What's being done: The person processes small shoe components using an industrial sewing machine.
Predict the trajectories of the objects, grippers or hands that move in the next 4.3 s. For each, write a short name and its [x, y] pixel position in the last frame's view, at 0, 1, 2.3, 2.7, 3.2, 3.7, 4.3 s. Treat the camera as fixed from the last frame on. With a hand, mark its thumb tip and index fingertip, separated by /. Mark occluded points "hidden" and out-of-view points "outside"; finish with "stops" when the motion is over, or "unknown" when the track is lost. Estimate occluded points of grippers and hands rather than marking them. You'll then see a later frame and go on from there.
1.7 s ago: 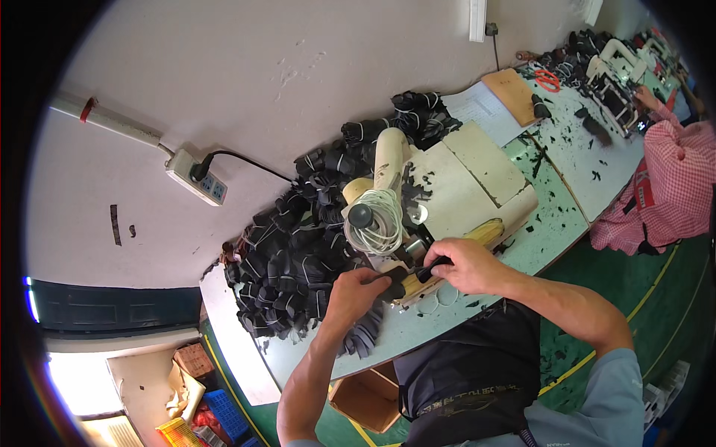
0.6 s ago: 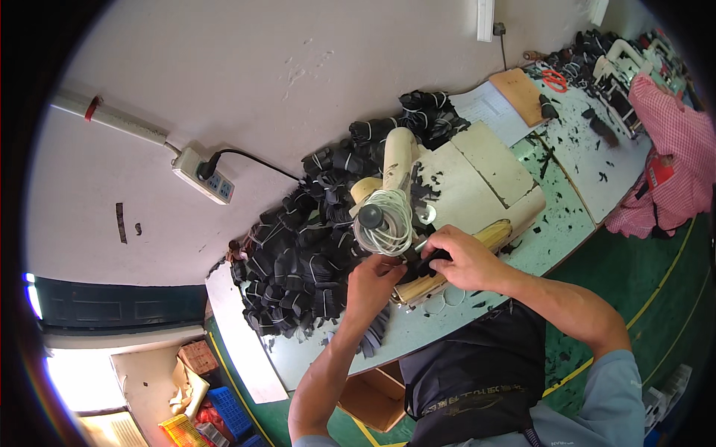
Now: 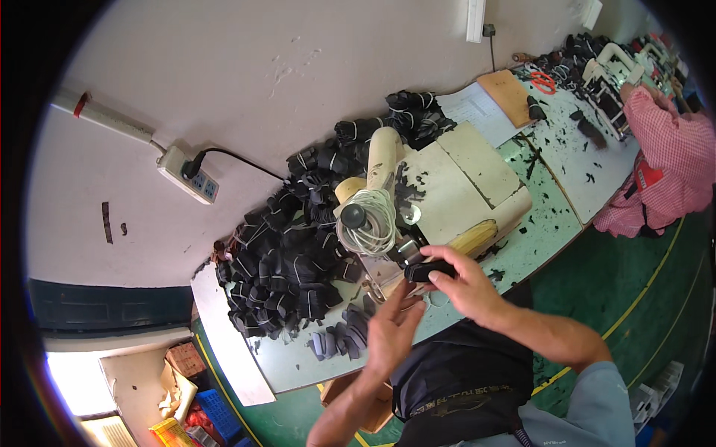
stack of black shoe pieces: [427, 270] [399, 278] [395, 278] [398, 274] [415, 270] [411, 263] [415, 263]
left hand: [420, 304]/[404, 281] [390, 271]/[388, 271] [390, 272]/[387, 270] [385, 270]/[381, 264] [380, 281]/[376, 278] [385, 278]/[381, 274] [385, 273]/[380, 265]
right hand: [431, 276]/[421, 251] [421, 257]/[421, 245] [423, 260]/[417, 254] [428, 266]/[421, 261] [431, 266]/[421, 256] stops

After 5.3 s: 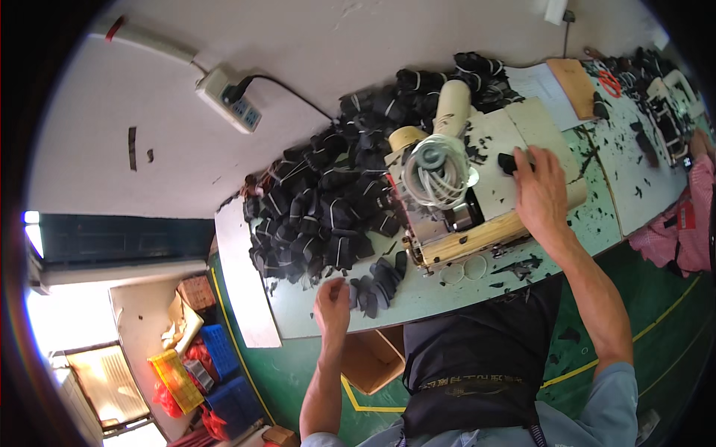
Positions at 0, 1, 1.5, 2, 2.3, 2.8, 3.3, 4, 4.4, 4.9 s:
stack of black shoe pieces: [512, 163] [513, 179] stops
stack of black shoe pieces: [387, 274] [375, 286] [374, 287] [378, 298] [381, 301] [401, 303] [426, 307] [432, 311] [428, 269] [436, 250]
left hand: [346, 289]/[342, 282] [387, 309]/[378, 303] [392, 298]/[376, 286] [383, 300]/[378, 295] [381, 300]/[375, 295] [403, 309]/[383, 289] [406, 307]/[399, 290] [416, 305]/[419, 276] [417, 256]/[418, 251] [422, 240]/[424, 241]
right hand: [523, 175]/[514, 154] [402, 277]/[405, 257] [390, 290]/[398, 277] [390, 299]/[387, 291] [392, 298]/[388, 287] [409, 292]/[399, 281] [414, 297]/[408, 283] [430, 296]/[430, 274] [453, 247]/[459, 240] [469, 230]/[466, 217]

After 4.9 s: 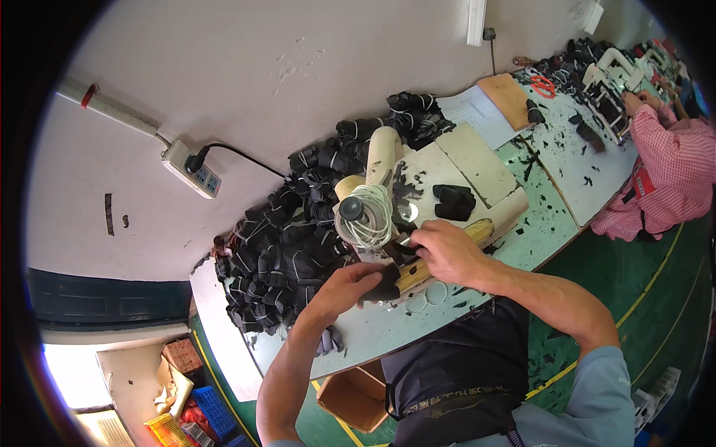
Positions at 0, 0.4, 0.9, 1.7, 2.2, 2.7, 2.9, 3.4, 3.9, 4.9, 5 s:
stack of black shoe pieces: [385, 282] [384, 281] [389, 280] [387, 278] [396, 272] [404, 264] [405, 270] [407, 263] [410, 262] [419, 265] [417, 262]
left hand: [380, 275]/[383, 275] [378, 273]/[377, 272] [381, 275]/[379, 276] [378, 273]/[373, 271] [385, 272]/[382, 268] [384, 276]/[382, 271] [381, 272]/[377, 266] [382, 271]/[378, 265] [383, 271]/[382, 266] [376, 269]/[372, 258] [382, 266]/[378, 256]

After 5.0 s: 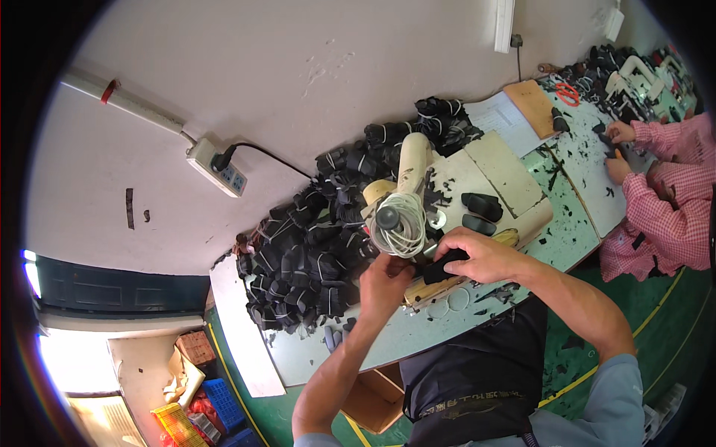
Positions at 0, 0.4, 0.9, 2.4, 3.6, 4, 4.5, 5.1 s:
stack of black shoe pieces: [441, 267] [441, 296] [412, 300] [411, 281] [414, 279] [416, 274] [433, 267] [439, 268]
left hand: [406, 270]/[402, 260] [448, 316]/[428, 289] [409, 310]/[408, 283] [404, 279]/[402, 278] [400, 278]/[399, 277] [401, 279]/[402, 278] [401, 270]/[397, 268] [401, 275]/[398, 275]
right hand: [447, 268]/[440, 257] [448, 302]/[441, 276] [423, 324]/[412, 323] [445, 267]/[437, 255] [450, 267]/[443, 254] [450, 266]/[443, 253] [451, 271]/[442, 256] [449, 272]/[439, 262]

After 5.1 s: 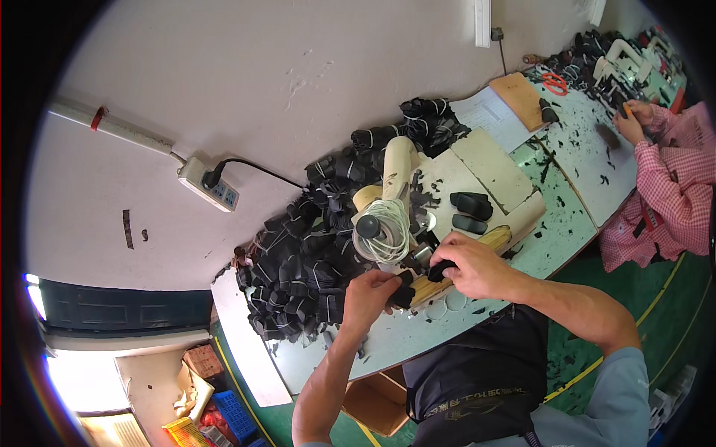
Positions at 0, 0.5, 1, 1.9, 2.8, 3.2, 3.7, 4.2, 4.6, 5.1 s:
stack of black shoe pieces: [437, 269] [444, 267] [443, 268] [446, 248] [469, 208] stops
stack of dark grey shoe pieces: [330, 340] [330, 340] [330, 340] [330, 340] [330, 340] [335, 350] [343, 353] [347, 355] [348, 350] [357, 344]
left hand: [399, 279]/[397, 279] [395, 276]/[395, 274] [392, 280]/[390, 273] [389, 292]/[384, 282] [335, 348]/[327, 348] [354, 348]/[345, 349] [365, 352]/[351, 347] [364, 354]/[359, 350] [371, 350]/[369, 345] [384, 348]/[372, 335]
right hand: [446, 273]/[436, 263] [451, 270]/[439, 259] [450, 271]/[439, 259] [459, 259]/[446, 237] [385, 342]/[383, 325] [363, 344]/[364, 321] [370, 345]/[369, 329] [371, 344]/[375, 328] [370, 339]/[375, 333] [378, 340]/[379, 329]

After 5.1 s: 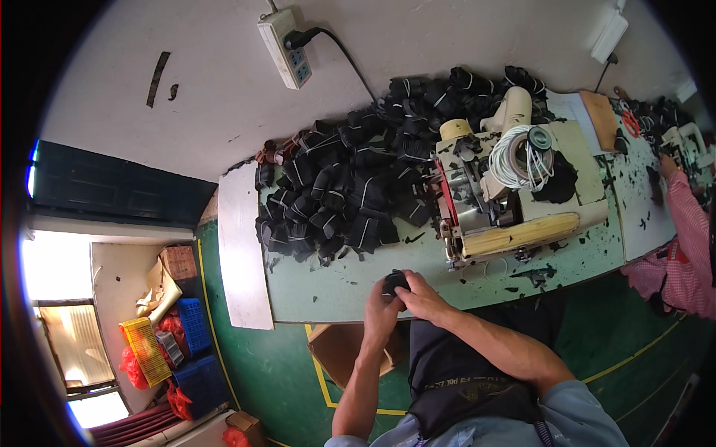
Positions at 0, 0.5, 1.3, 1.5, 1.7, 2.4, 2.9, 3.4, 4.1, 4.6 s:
stack of dark grey shoe pieces: [395, 283] [404, 278] [397, 285] [401, 281] [402, 286] [443, 286] [489, 234] [489, 228] [507, 228] [500, 229]
left hand: [400, 297]/[389, 279] [397, 286]/[394, 277] [401, 293]/[390, 266] [403, 294]/[393, 269] [405, 295]/[395, 272] [421, 299]/[423, 279] [451, 231]/[447, 231] [453, 227]/[446, 228] [463, 228]/[458, 232] [458, 230]/[451, 236]
right hand: [397, 287]/[400, 276] [406, 280]/[403, 268] [415, 289]/[398, 269] [417, 289]/[403, 265] [417, 294]/[401, 269] [434, 289]/[442, 272] [511, 230]/[515, 218] [511, 233]/[507, 226] [504, 226]/[502, 215] [508, 228]/[508, 216]

